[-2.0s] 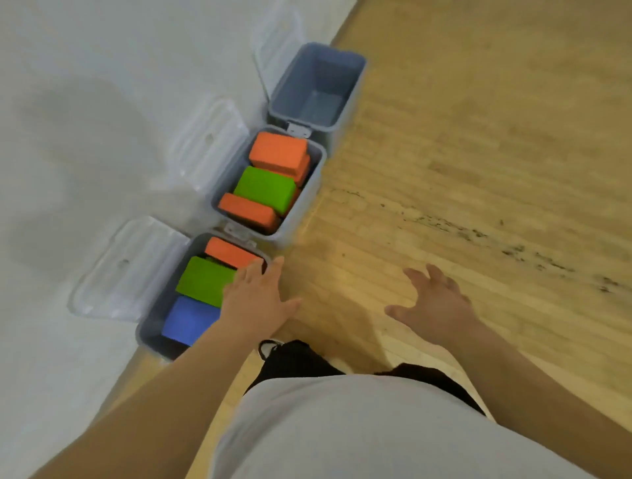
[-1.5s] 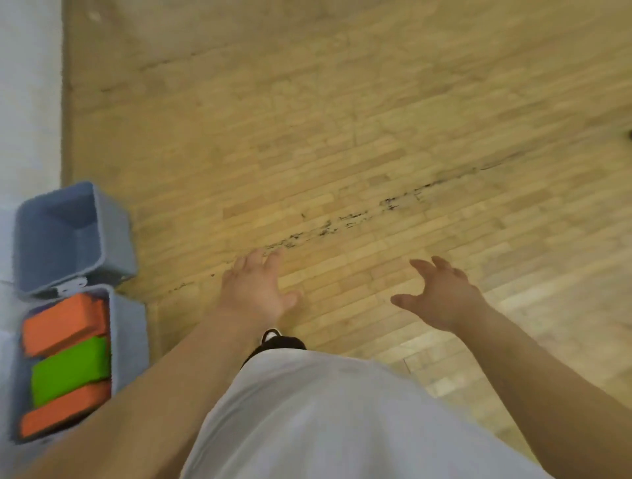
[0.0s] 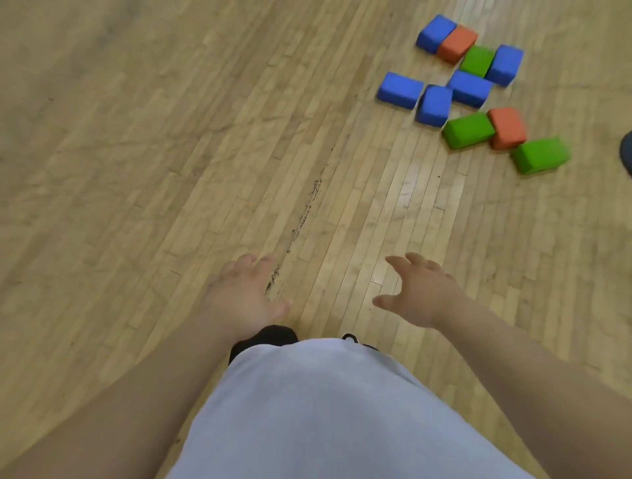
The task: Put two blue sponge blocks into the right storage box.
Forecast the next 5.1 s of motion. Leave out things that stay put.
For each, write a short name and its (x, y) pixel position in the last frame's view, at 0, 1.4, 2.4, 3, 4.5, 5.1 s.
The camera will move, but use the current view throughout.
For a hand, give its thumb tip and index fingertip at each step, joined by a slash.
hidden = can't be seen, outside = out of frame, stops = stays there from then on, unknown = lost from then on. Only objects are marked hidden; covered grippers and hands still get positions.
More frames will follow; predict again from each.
blue sponge block: (400, 90) (400, 90) (400, 90) (405, 88) outside outside
blue sponge block: (434, 105) (434, 105) (434, 105) (434, 105) outside outside
left hand: (291, 295)/(271, 250) outside (432, 25)/(432, 17) (409, 83)/(412, 78) outside outside
right hand: (372, 297)/(389, 255) outside (454, 31)/(459, 27) (430, 96)/(428, 85) outside outside

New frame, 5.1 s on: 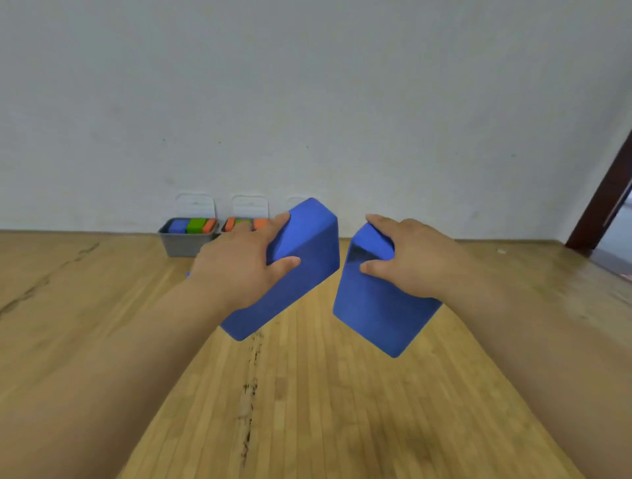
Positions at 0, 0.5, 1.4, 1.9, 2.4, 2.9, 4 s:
blue sponge block: (281, 267) (247, 176) (287, 156) (277, 149) (280, 151) (288, 158) (277, 217)
blue sponge block: (383, 293) (316, 192) (325, 161) (310, 156) (308, 157) (316, 162) (289, 228)
left hand: (297, 252)/(285, 206) (249, 160)/(244, 133) (290, 147)/(283, 134) (279, 142)/(275, 132) (281, 144)/(278, 138) (289, 153)/(283, 149) (276, 216)/(269, 215)
right hand: (362, 260)/(369, 210) (302, 165)/(312, 135) (318, 146)/(320, 133) (305, 145)/(308, 135) (305, 149)/(307, 142) (312, 156)/(312, 152) (289, 231)/(293, 230)

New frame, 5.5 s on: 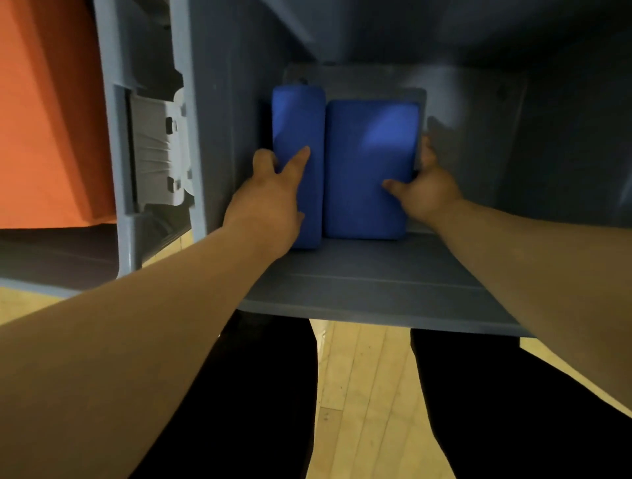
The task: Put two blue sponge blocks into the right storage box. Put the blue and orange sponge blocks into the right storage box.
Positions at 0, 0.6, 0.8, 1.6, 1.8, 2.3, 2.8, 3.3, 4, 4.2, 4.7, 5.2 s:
blue sponge block: (298, 163) (295, 185) (295, 185) (295, 185) hidden hidden hidden hidden hidden hidden hidden hidden
blue sponge block: (370, 168) (380, 186) (380, 186) (380, 186) (380, 186) hidden hidden hidden hidden hidden hidden hidden

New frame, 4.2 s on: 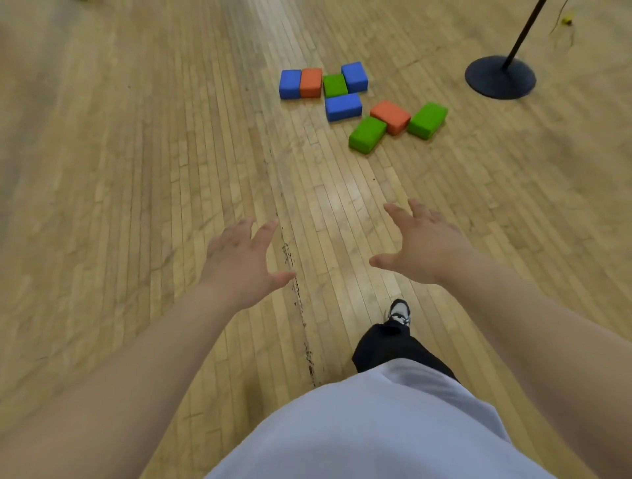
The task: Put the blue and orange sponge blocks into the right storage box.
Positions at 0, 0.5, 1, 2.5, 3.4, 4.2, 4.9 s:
blue sponge block: (290, 84) (290, 84) (290, 84) (290, 84) (285, 70) (293, 6) (117, 33)
orange sponge block: (311, 82) (311, 82) (311, 82) (311, 82) (309, 83) (289, 25) (64, 40)
left hand: (297, 266)/(272, 214) (338, 124)/(311, 97) (285, 43)/(270, 26) (294, 60)/(292, 51) (284, 68)/(284, 61) outside/(300, 1) outside
right hand: (369, 257)/(390, 198) (389, 109)/(394, 71) (322, 27)/(330, 6) (304, 59)/(305, 47) (307, 75)/(315, 69) (286, 10)/(303, 15) (56, 4)/(18, 1)

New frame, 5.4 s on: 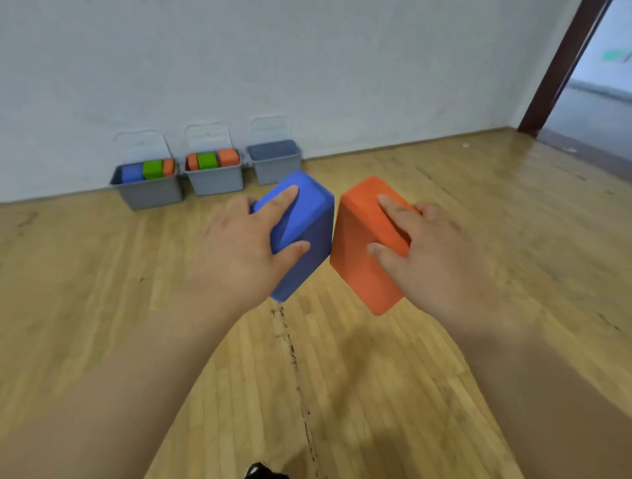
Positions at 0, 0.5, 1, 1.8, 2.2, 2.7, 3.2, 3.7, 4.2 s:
blue sponge block: (296, 232) (140, 113) (215, 75) (241, 70) (221, 64) (240, 80) (247, 85) (257, 111) (265, 147)
orange sponge block: (373, 244) (209, 126) (254, 87) (270, 82) (251, 83) (270, 93) (276, 98) (279, 121) (286, 165)
left hand: (305, 237)/(288, 181) (147, 113)/(132, 82) (220, 72)/(206, 52) (242, 66)/(236, 55) (222, 61)/(219, 53) (241, 76)/(236, 72) (247, 82)/(242, 80) (255, 108)/(252, 110) (261, 143)/(259, 144)
right hand: (370, 242)/(385, 191) (199, 118)/(207, 82) (252, 78)/(254, 56) (268, 74)/(273, 59) (250, 73)/(255, 62) (268, 84)/(271, 77) (275, 88)/(276, 84) (277, 112)/(279, 110) (282, 157)/(279, 156)

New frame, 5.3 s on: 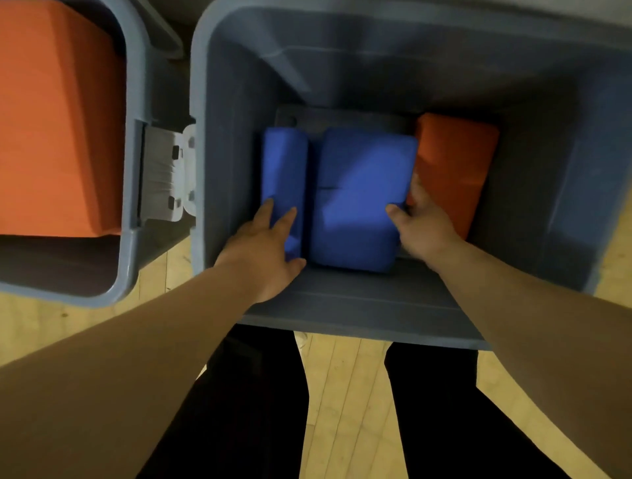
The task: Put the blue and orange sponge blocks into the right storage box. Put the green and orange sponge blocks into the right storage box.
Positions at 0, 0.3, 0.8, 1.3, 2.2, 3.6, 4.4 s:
blue sponge block: (360, 198) (345, 206) (345, 221) (345, 221) hidden hidden hidden
left hand: (303, 258)/(291, 205) (293, 275)/(282, 215) unknown
right hand: (382, 204)/(404, 167) (357, 230)/(401, 180) unknown

